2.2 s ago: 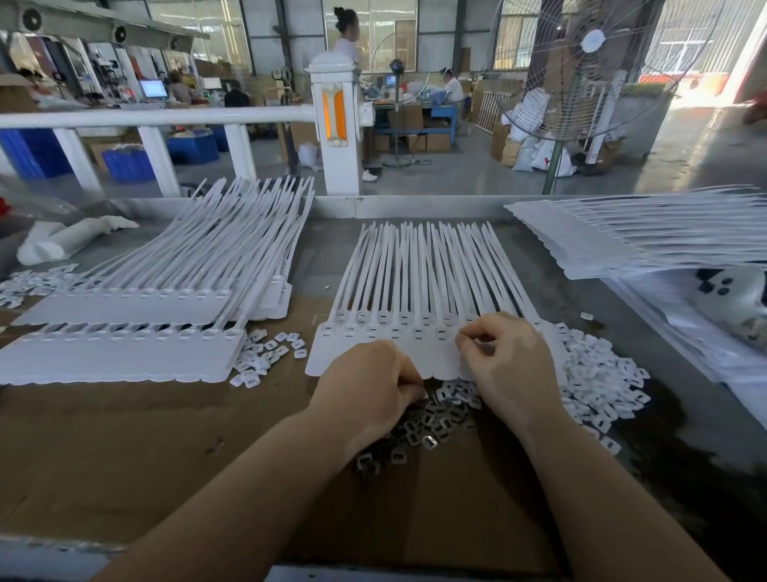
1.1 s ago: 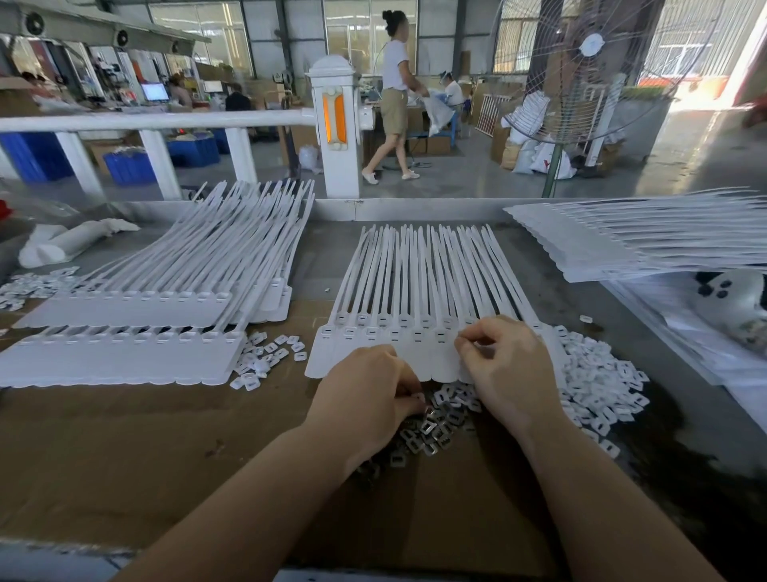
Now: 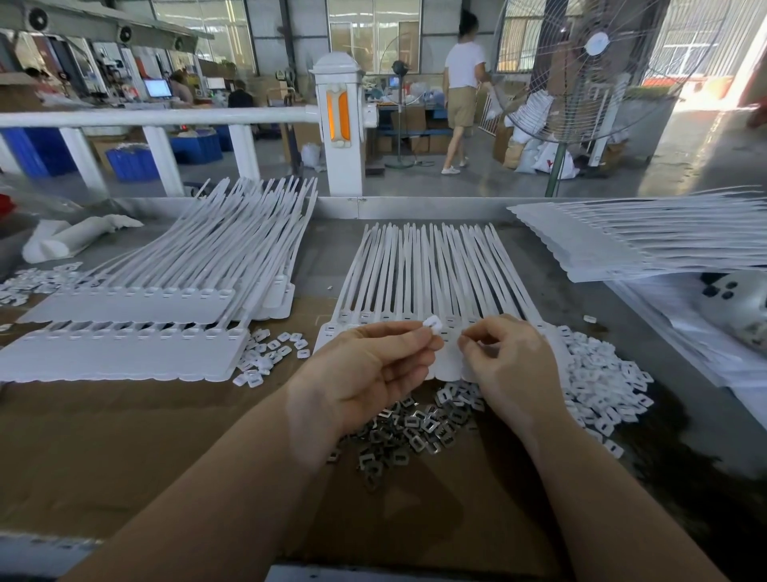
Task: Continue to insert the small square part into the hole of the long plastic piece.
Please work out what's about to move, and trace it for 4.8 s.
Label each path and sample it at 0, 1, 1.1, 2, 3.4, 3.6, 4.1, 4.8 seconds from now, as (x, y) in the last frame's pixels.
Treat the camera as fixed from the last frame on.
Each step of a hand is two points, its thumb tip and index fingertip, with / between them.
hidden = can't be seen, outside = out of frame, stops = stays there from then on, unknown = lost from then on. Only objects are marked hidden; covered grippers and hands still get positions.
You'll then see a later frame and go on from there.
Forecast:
left hand: (433, 342)/(434, 333) (449, 310)/(454, 310) (454, 308)/(455, 309) (470, 331)/(462, 325) (430, 299)/(431, 305) (360, 301)/(363, 305) (332, 312)/(333, 311) (348, 330)/(342, 317)
right hand: (462, 338)/(460, 340) (505, 300)/(493, 307) (509, 299)/(496, 308) (508, 305)/(496, 312) (496, 312)/(490, 315) (489, 318)/(484, 322) (481, 327)/(481, 331) (478, 333)/(477, 339)

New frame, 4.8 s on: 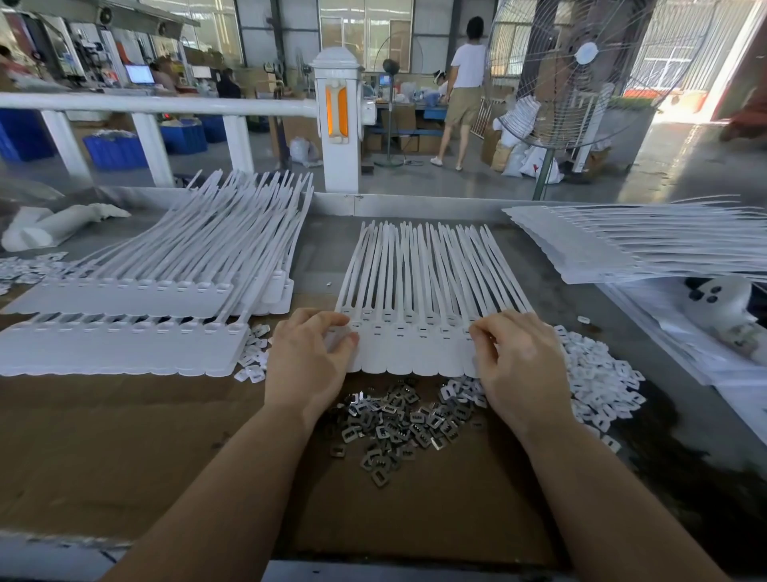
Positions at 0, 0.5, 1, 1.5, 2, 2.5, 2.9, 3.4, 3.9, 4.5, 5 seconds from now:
small white square plastic insert: hidden hidden hidden hidden (448, 393) (445, 377) (495, 324) (491, 328) stops
left hand: (352, 327)/(344, 313) (369, 333)/(352, 306) (387, 343)/(366, 306) stops
right hand: (480, 331)/(479, 337) (480, 333)/(478, 337) (480, 333)/(479, 338) (466, 341)/(464, 341) (445, 383)/(415, 378) (446, 367)/(439, 370) (501, 320)/(490, 317) (493, 323)/(485, 326) (494, 323)/(486, 324) (530, 340)/(491, 327) (502, 340)/(482, 338)

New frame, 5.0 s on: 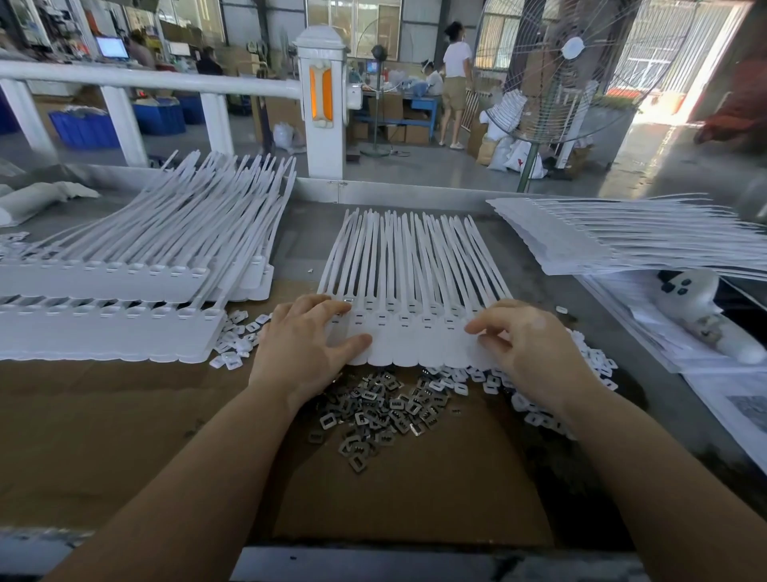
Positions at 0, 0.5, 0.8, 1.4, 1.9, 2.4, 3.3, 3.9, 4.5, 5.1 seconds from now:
small white square plastic insert: hidden (428, 384) (430, 373) (496, 320) stops
small white square plastic insert: hidden hidden hidden hidden hidden hidden (457, 388) (517, 321) stops
right hand: (483, 329)/(463, 326) (426, 380)/(411, 369) (430, 359)/(424, 361) (504, 307)/(495, 310) (499, 309)/(489, 311) (511, 322)/(491, 322) (449, 385)/(445, 374) (524, 314)/(518, 316) (525, 319)/(519, 320) (539, 346)/(515, 334)

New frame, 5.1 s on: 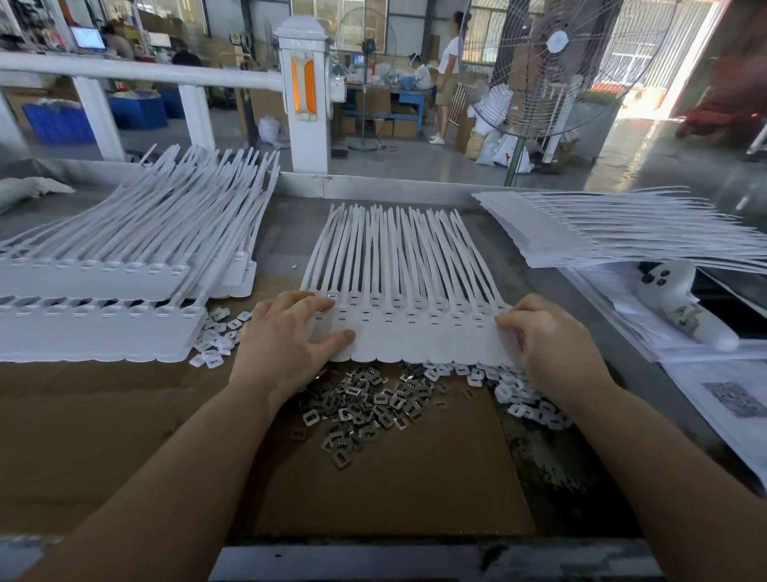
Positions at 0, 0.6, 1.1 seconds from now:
left hand: (353, 328)/(329, 291) (351, 328)/(329, 291) (287, 306)/(315, 284)

